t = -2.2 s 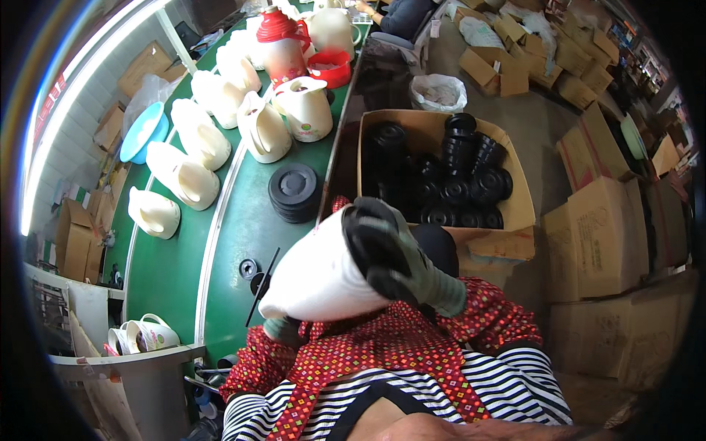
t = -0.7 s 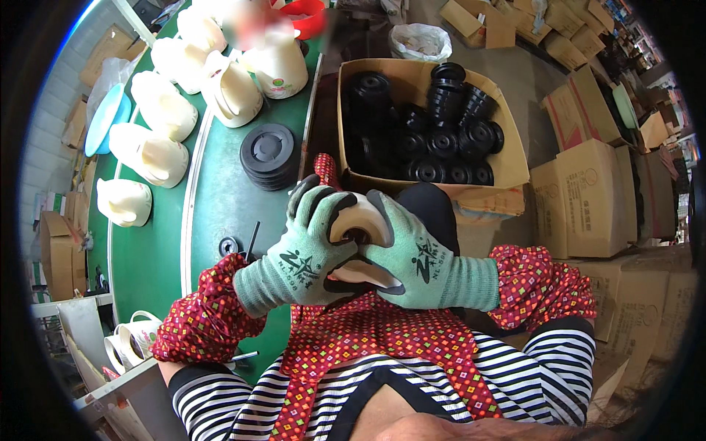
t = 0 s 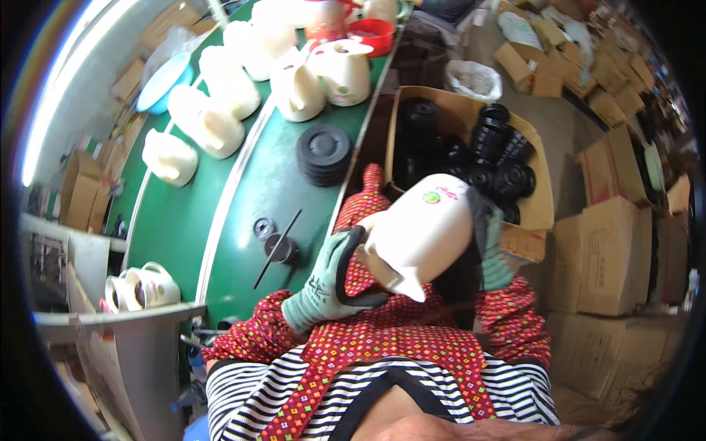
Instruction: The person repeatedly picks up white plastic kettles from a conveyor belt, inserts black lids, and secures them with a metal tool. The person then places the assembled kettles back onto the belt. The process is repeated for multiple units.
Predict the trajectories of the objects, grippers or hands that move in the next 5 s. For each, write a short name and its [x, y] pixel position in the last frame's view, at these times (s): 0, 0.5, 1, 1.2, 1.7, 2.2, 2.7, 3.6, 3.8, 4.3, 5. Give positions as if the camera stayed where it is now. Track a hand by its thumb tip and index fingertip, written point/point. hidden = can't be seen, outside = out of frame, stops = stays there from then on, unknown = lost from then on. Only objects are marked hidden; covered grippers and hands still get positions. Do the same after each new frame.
white plastic kettle: [417, 234] [415, 253] [429, 189] [430, 211] [431, 220] [432, 229] [432, 229] [399, 239] [386, 210] [200, 175] [196, 168]
metal socket tool with rod handle: [280, 248] [281, 245] [393, 166] [426, 182] [426, 192] [427, 201] [416, 190] [291, 239] [284, 237] stops
round black lid: hidden [416, 213] [427, 177] [434, 201] [433, 212] [433, 222] [433, 222] [411, 197] hidden hidden hidden
left hand: [378, 299]/[353, 229] [275, 265]/[271, 244] [373, 185]/[376, 172] [403, 186]/[411, 171] [467, 212]/[472, 173] [413, 191]/[415, 169] [408, 173]/[420, 172] [288, 261]/[275, 252] [323, 285]/[297, 229] [196, 200]/[200, 200] [163, 261]/[135, 277]
right hand: [458, 203]/[460, 197] [413, 216]/[410, 205] [431, 193]/[420, 155] [422, 180]/[412, 165] [422, 192]/[413, 182] [427, 199]/[422, 184] [411, 211]/[423, 187] [417, 213]/[427, 196] [429, 160]/[419, 165] [346, 199]/[333, 201] [346, 212]/[333, 220]

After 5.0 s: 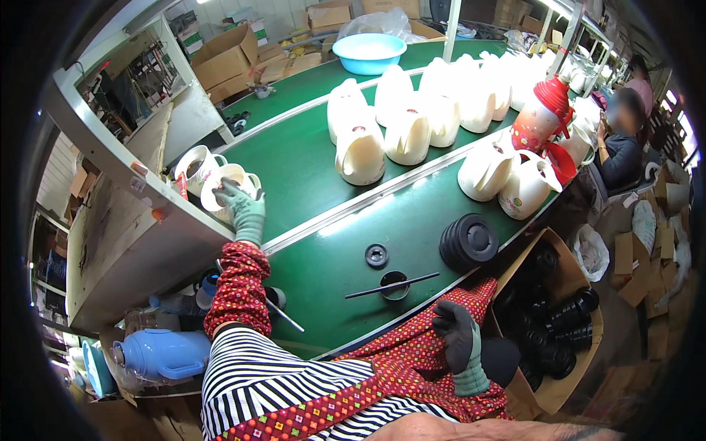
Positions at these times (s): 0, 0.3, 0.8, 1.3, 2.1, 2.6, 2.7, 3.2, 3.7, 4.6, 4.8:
white plastic kettle: [229, 193] [250, 191] [435, 284] [464, 316] [406, 276] [454, 319] [461, 325] [484, 344] [486, 350] [473, 355] [458, 329]
round black lid: [475, 238] [475, 238] [475, 238] [475, 238] [472, 232] [492, 326] [498, 335] [516, 356] [508, 366] [491, 372] [510, 365]
left hand: [264, 191]/[227, 178] [261, 192]/[245, 184] [390, 313]/[401, 299] [413, 309]/[431, 287] [368, 256]/[392, 255] [420, 287]/[439, 292] [430, 292]/[447, 296] [449, 304]/[462, 312] [448, 305]/[461, 284] [465, 324]/[488, 312] [449, 320]/[462, 317]
right hand: [459, 309]/[441, 303] [452, 312]/[436, 306] [452, 272]/[449, 244] [515, 336]/[503, 308] [457, 241]/[480, 215] [473, 353]/[509, 300] [484, 358]/[516, 307] [503, 382]/[538, 331] [531, 340]/[515, 318] [499, 349]/[483, 319] [472, 413]/[529, 349]

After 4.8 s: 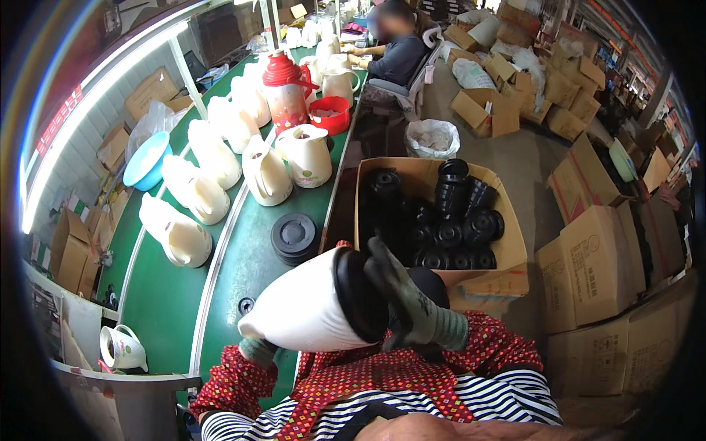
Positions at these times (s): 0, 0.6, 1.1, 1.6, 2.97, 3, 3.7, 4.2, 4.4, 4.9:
white plastic kettle: [303, 305] [340, 292] [325, 319] [337, 323] [374, 323] [374, 323] [382, 292] [379, 289] [378, 288] [375, 285]
metal socket tool with rod handle: [267, 308] [267, 308] [267, 308] [267, 308] [272, 316] [274, 317] [375, 264] [385, 246] [370, 260] [373, 277]
round black lid: [360, 294] [408, 301] hidden hidden [367, 286] [368, 285] [386, 278] [379, 277] [377, 276] [369, 275]
left hand: [307, 303]/[320, 291] [305, 279]/[302, 255] [314, 303]/[308, 264] [327, 356]/[336, 320] [268, 342]/[254, 310] [265, 341]/[255, 311] [355, 270]/[361, 250] [433, 260]/[441, 252] [436, 280]/[434, 246] [359, 253]/[371, 249]
right hand: [378, 350]/[363, 269] [377, 280]/[362, 265] [358, 348]/[333, 299] [360, 358]/[341, 325] [369, 293]/[373, 281] [368, 296]/[370, 283] [367, 245]/[362, 236] [382, 248]/[363, 255] [384, 261]/[372, 253] [386, 282]/[388, 244]

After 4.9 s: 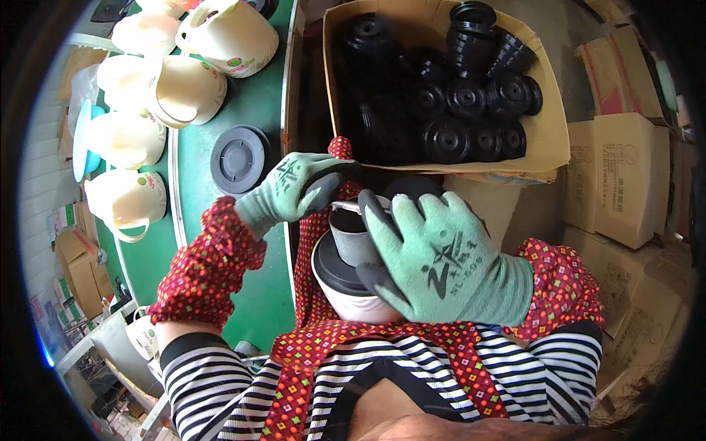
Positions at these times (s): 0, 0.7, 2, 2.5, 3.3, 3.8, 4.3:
white plastic kettle: [355, 289] [345, 313] [144, 272] [119, 229] stops
white plastic kettle: [148, 334] [148, 334] [148, 334] [148, 334] [142, 309] [197, 319] [254, 293]
metal socket tool with rod handle: [357, 229] [283, 201] [243, 279] stops
left hand: [332, 184]/[352, 166] [260, 228]/[255, 226] [159, 286]/[160, 277] [129, 242]/[123, 255] [159, 301]/[150, 305] [243, 334]/[211, 329] [277, 287]/[255, 258]
right hand: [374, 271]/[373, 194] [371, 305]/[360, 231] [286, 251]/[273, 233] [289, 258]/[278, 243] [256, 266]/[230, 232] [235, 261]/[234, 237] [293, 266]/[281, 226]

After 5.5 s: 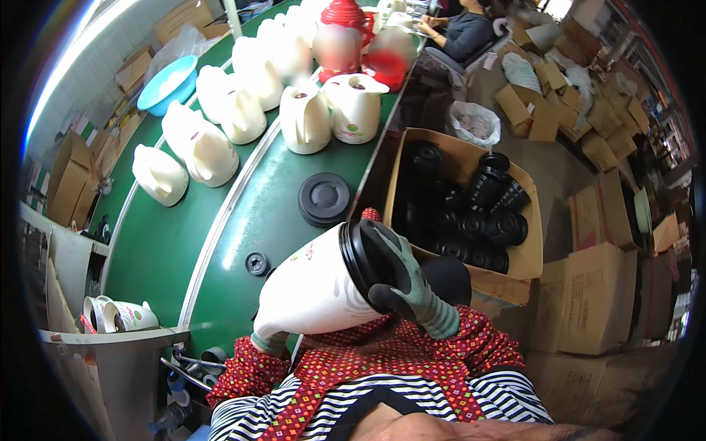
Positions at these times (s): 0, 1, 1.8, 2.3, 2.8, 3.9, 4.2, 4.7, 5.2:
white plastic kettle: [318, 283] [380, 320] [362, 330] [400, 333] [371, 325] [385, 311] [413, 305] [409, 321] [435, 278]
metal socket tool with rod handle: [278, 282] [278, 282] [278, 282] [278, 282] [278, 282] [278, 282] [278, 282] [274, 277] [384, 232]
round black lid: [364, 262] [434, 299] [460, 363] [466, 329] hidden hidden hidden [414, 277] [431, 259]
left hand: [299, 279]/[311, 265] [333, 294]/[333, 272] [330, 299]/[345, 289] [350, 297]/[362, 284] [339, 287]/[336, 258] [369, 343]/[377, 279] [393, 353]/[371, 290] [263, 304]/[258, 264] [361, 254]/[361, 227]
right hand: [367, 297]/[370, 227] [426, 276]/[398, 252] [437, 399]/[472, 318] [455, 323]/[458, 278] [389, 342]/[402, 293] [405, 324]/[438, 259] [443, 290]/[438, 276] [405, 288]/[413, 275] [434, 254]/[430, 223]

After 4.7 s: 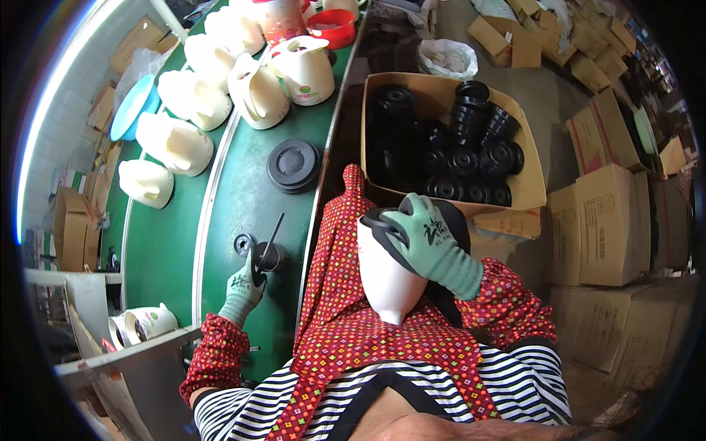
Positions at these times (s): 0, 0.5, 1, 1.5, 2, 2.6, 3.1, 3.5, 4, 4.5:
white plastic kettle: [392, 270] [390, 219] [399, 252] [390, 239] [390, 239] [378, 252] [260, 221] [163, 215] stops
white plastic kettle: [149, 323] [149, 323] [149, 323] [149, 323] [149, 323] [149, 323] [149, 323] [149, 323] [141, 321] [153, 288]
metal socket tool with rod handle: [266, 254] [339, 180] [398, 194] [380, 212] [383, 192] [278, 243] [273, 244] stops
round black lid: [388, 222] [383, 199] [408, 235] [382, 223] [382, 223] [381, 215] hidden hidden hidden hidden
left hand: [263, 282]/[249, 245] [317, 209]/[317, 182] [390, 199]/[397, 157] [353, 190]/[357, 183] [384, 177]/[392, 163] [271, 262]/[264, 260] [255, 293]/[252, 266] [165, 226]/[169, 230] [155, 282]/[130, 308] [163, 293]/[147, 294]
right hand: [382, 235]/[391, 220] [393, 192]/[376, 159] [398, 181]/[392, 181] [399, 211]/[400, 173] [369, 215]/[385, 179] [396, 249]/[402, 213] [329, 167]/[305, 186] [333, 202]/[325, 204] [335, 212]/[325, 217] [315, 233]/[306, 236]

